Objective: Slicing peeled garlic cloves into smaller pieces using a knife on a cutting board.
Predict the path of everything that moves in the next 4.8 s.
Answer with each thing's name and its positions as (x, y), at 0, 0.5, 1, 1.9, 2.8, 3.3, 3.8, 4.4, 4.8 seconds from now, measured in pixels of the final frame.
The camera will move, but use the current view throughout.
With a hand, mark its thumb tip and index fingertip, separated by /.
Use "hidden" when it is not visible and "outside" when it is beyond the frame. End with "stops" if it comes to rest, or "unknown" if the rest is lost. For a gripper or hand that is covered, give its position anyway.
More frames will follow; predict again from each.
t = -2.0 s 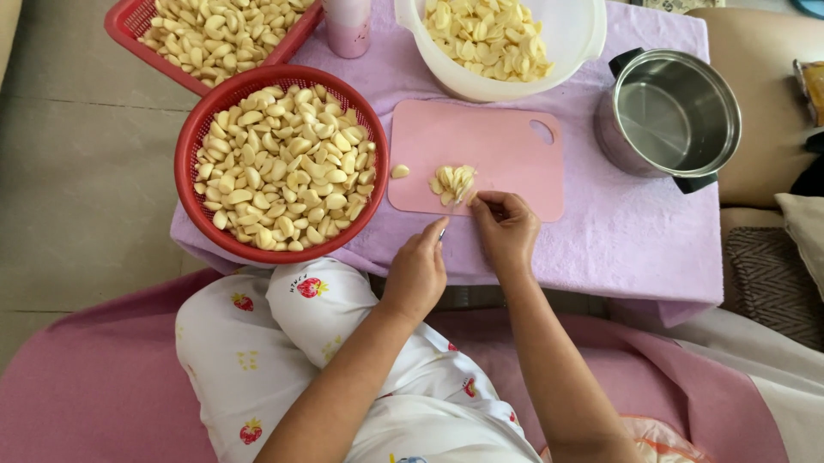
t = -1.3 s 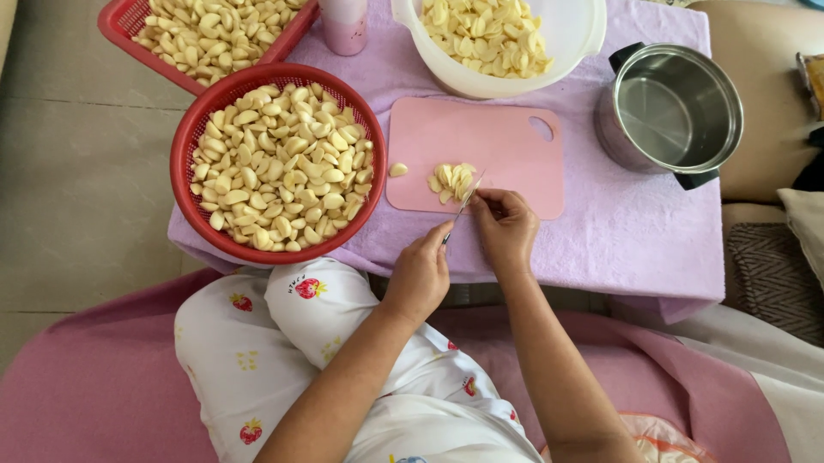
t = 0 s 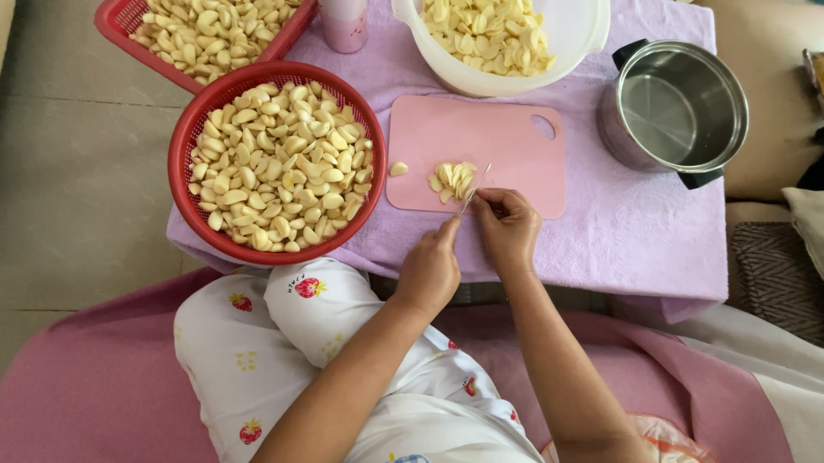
small paring knife: (462, 207) (455, 215) (461, 211) (460, 213) (462, 209) (453, 218) stops
left hand: (448, 246)/(457, 216) (440, 244)/(451, 218) (444, 252)/(453, 224) (444, 245)/(454, 219) (447, 248)/(456, 218) (437, 247)/(447, 224) (440, 254)/(450, 229) (437, 255)/(448, 232) (431, 258)/(442, 236)

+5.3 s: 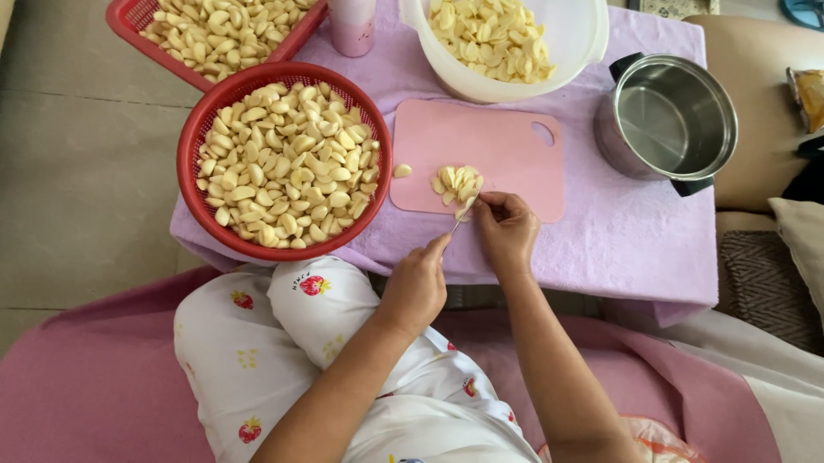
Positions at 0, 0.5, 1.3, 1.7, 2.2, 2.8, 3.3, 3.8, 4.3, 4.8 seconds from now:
small paring knife: (457, 224) (460, 220) (459, 219) (461, 219) (453, 220) (443, 209) (444, 208) (447, 217) (436, 221) (439, 212)
left hand: (438, 258)/(450, 233) (444, 255)/(452, 231) (438, 259)/(451, 230) (442, 249)/(455, 229) (438, 251)/(450, 224) (431, 241)/(439, 214) (431, 241)/(440, 215) (430, 247)/(445, 226) (422, 242)/(430, 224) (426, 236)/(433, 218)
right hand: (478, 202)/(484, 198) (479, 202)/(484, 198) (476, 201)/(484, 197) (488, 206)/(490, 194) (439, 123)/(438, 91) (458, 220)/(461, 215) (487, 179)/(482, 164) (446, 171)/(438, 164) (427, 198)/(435, 188) (439, 192)/(442, 187)

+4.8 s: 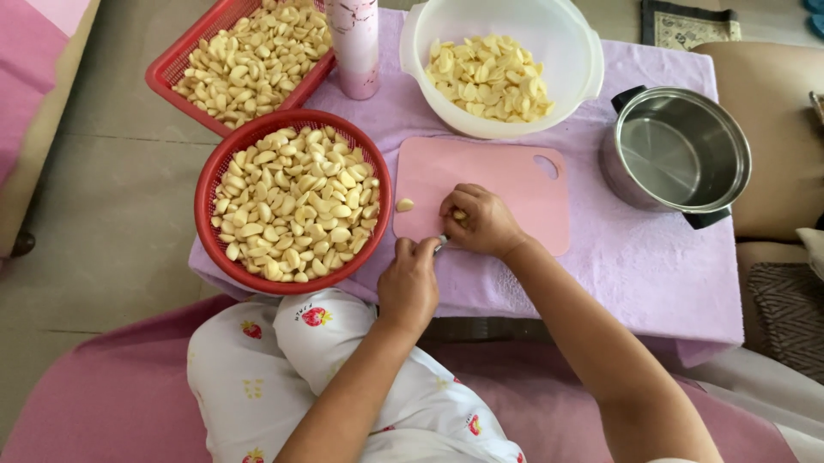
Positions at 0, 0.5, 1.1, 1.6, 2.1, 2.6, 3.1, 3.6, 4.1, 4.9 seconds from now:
small paring knife: (442, 240) (447, 178) (443, 245) (439, 242) (442, 237) (457, 209) (457, 236) (456, 238) (453, 242) (448, 238)
pile of garlic slices: (461, 215) (517, 63) (510, 84) hidden hidden hidden hidden hidden hidden hidden
small garlic sliver: hidden (467, 215) (467, 215) (464, 218) (464, 220) (540, 79) hidden hidden hidden hidden
left hand: (429, 263)/(436, 246) (423, 217)/(431, 192) (423, 274)/(429, 258) (414, 272)/(424, 257) (419, 269)/(429, 253) (431, 241)/(442, 224) (435, 271)/(443, 250) (432, 269)/(442, 248) (427, 274)/(440, 253) (427, 268)/(437, 247)
right hand: (442, 221)/(445, 215) (503, 60)/(504, 59) (512, 89)/(511, 80) (473, 211)/(474, 200) (465, 219)/(465, 213) (543, 87)/(530, 74) (639, 69)/(644, 51) (626, 148)/(651, 155) (668, 163)/(648, 148) (698, 150)/(686, 133)

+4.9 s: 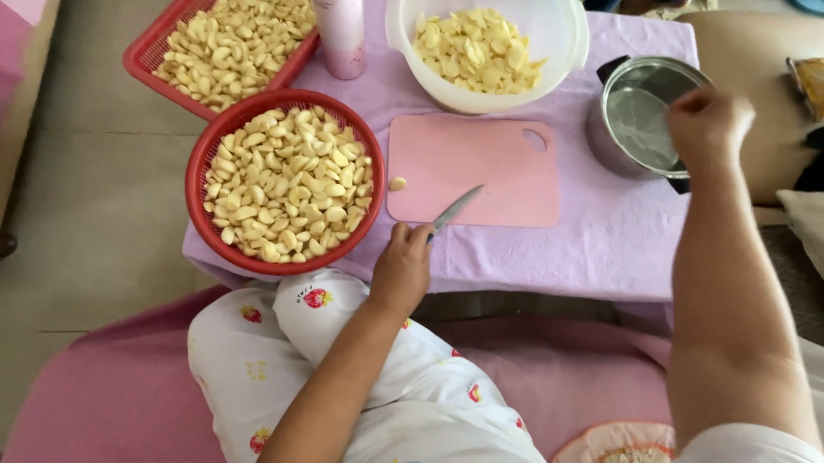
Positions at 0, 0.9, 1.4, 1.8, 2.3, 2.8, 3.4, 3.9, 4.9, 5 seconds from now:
small paring knife: (443, 219) (416, 199) (421, 197) (425, 199) (425, 200) (430, 201) (434, 205) stops
peeled garlic clove: (398, 184) (398, 184) (434, 191) (463, 197) stops
left hand: (423, 249)/(432, 227) (411, 234)/(409, 203) (413, 233)/(413, 202) (417, 238)/(417, 207) (418, 239)/(417, 206) (420, 240)/(420, 208) (425, 243)/(424, 209) stops
right hand: (685, 121)/(673, 104) (513, 152)/(512, 133) (425, 191)/(421, 175) (455, 202)/(459, 187) stops

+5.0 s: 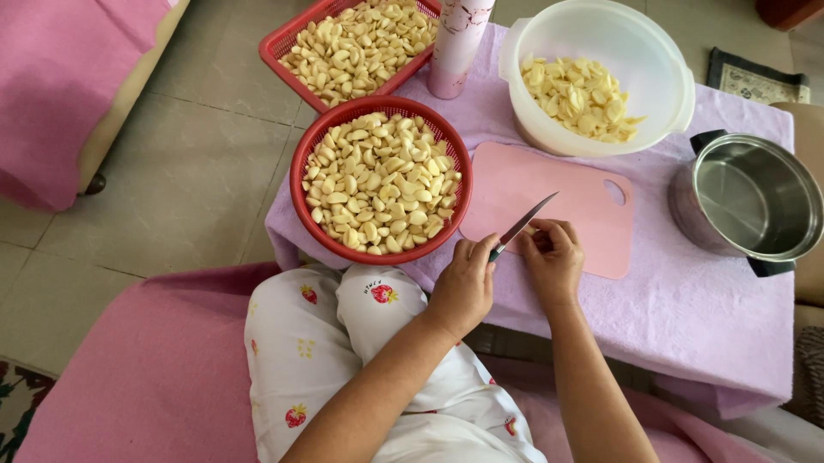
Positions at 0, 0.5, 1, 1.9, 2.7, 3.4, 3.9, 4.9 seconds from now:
small paring knife: (509, 235) (508, 235) (509, 236) (508, 238) (509, 238) (508, 239) (489, 250) (506, 241)
left hand: (491, 268)/(499, 234) (489, 267)/(498, 237) (491, 268)/(499, 238) (490, 270)/(497, 240) (489, 271)/(497, 241) (489, 271)/(497, 241) (479, 273)/(485, 246) (483, 274)/(498, 248)

